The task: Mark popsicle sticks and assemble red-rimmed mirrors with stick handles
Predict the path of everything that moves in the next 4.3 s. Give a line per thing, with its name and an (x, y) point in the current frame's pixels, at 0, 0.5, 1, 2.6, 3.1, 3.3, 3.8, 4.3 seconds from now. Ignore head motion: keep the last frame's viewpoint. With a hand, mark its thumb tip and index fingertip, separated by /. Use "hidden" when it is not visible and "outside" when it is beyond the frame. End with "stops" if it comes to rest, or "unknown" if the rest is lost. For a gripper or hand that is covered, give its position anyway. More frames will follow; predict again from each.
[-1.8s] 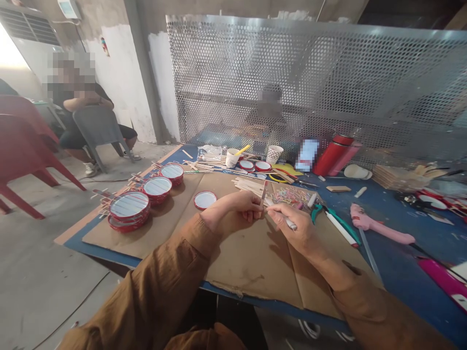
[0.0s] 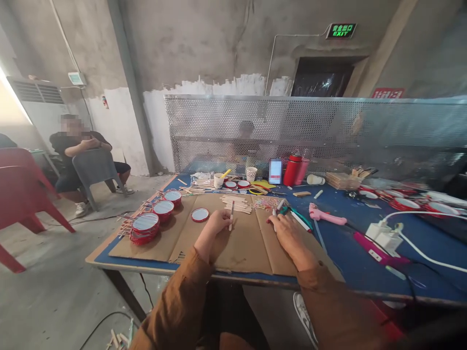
white marker pen: (274, 215) (273, 225) stops
left hand: (232, 223)/(231, 223) (228, 225)/(228, 219) (231, 236)/(235, 232) (242, 246)/(232, 229) (241, 246)/(234, 232) stops
right hand: (276, 223)/(270, 222) (283, 219)/(277, 218) (296, 213)/(292, 210) (322, 227)/(321, 230) (320, 233)/(318, 235) (312, 230)/(311, 232) (306, 227)/(306, 228) (302, 218)/(303, 224)

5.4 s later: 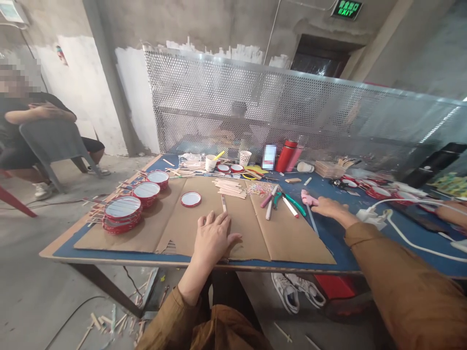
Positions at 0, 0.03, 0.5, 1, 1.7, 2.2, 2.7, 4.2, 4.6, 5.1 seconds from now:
pink hot glue gun: hidden hidden (320, 187) (265, 198) (247, 212) (244, 210) (243, 209) stops

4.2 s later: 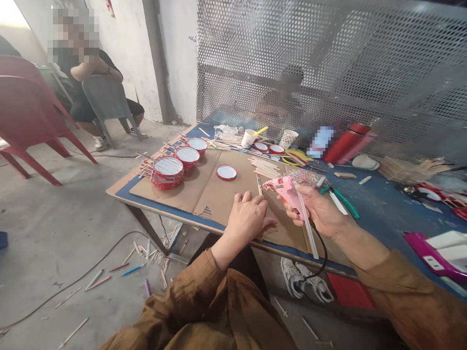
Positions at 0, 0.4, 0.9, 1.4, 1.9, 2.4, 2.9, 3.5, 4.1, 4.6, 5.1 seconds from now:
right hand: (292, 185)/(283, 197) (291, 185)/(285, 199) (282, 197)/(277, 196) (283, 196)/(279, 201) (283, 193)/(279, 200) stops

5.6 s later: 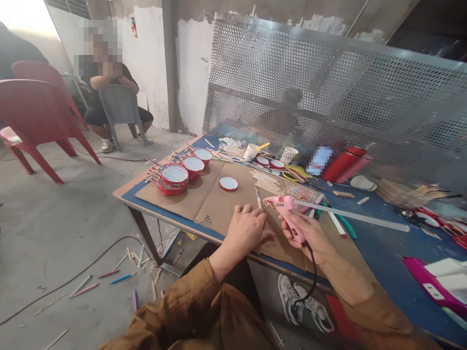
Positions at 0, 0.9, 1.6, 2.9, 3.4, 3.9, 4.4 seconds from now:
pink hot glue gun: (286, 210) (284, 209) (286, 211) (289, 217) (286, 214) (287, 215) (290, 220)
right hand: (285, 212)/(280, 218) (284, 212)/(279, 218) (284, 215)/(281, 220) (288, 221)/(284, 227) (286, 217)/(282, 222) (287, 220)/(283, 224) (289, 224)/(285, 230)

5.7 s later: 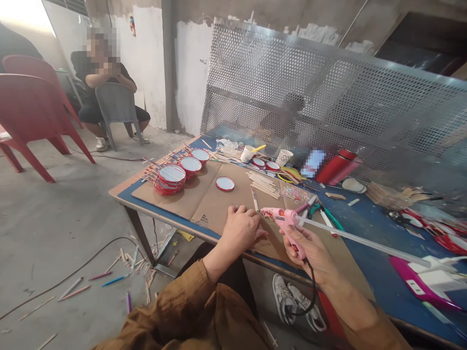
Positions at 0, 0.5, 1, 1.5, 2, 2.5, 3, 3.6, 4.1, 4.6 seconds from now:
pink hot glue gun: (287, 223) (287, 223) (289, 223) (292, 223) (364, 213) (361, 226) (358, 237) stops
left hand: (270, 234)/(257, 225) (266, 235)/(256, 224) (265, 234)/(255, 223) (265, 233)/(255, 222) (260, 227)/(254, 222) (254, 210)/(245, 217) (246, 206)/(243, 216) (238, 210)/(242, 207) (239, 194)/(239, 199) unknown
right hand: (285, 227)/(282, 232) (286, 227)/(282, 232) (288, 228)/(283, 233) (290, 227)/(283, 231) (359, 219)/(355, 218) unknown

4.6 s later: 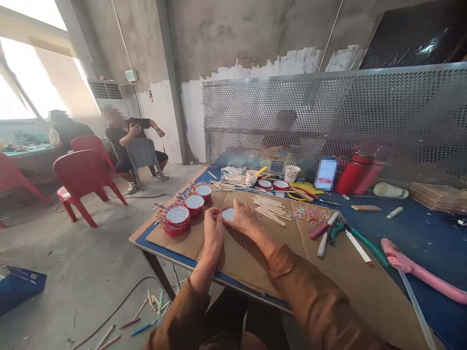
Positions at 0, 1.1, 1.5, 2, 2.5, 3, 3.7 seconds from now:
round red-rimmed mirror: (229, 215) (267, 240) (270, 248) (268, 239) stops
right hand: (224, 218)/(234, 202) (267, 248)/(266, 218) (272, 257)/(272, 225) (268, 247)/(269, 219) (271, 251)/(270, 222) (270, 248)/(269, 222) (269, 251)/(265, 225)

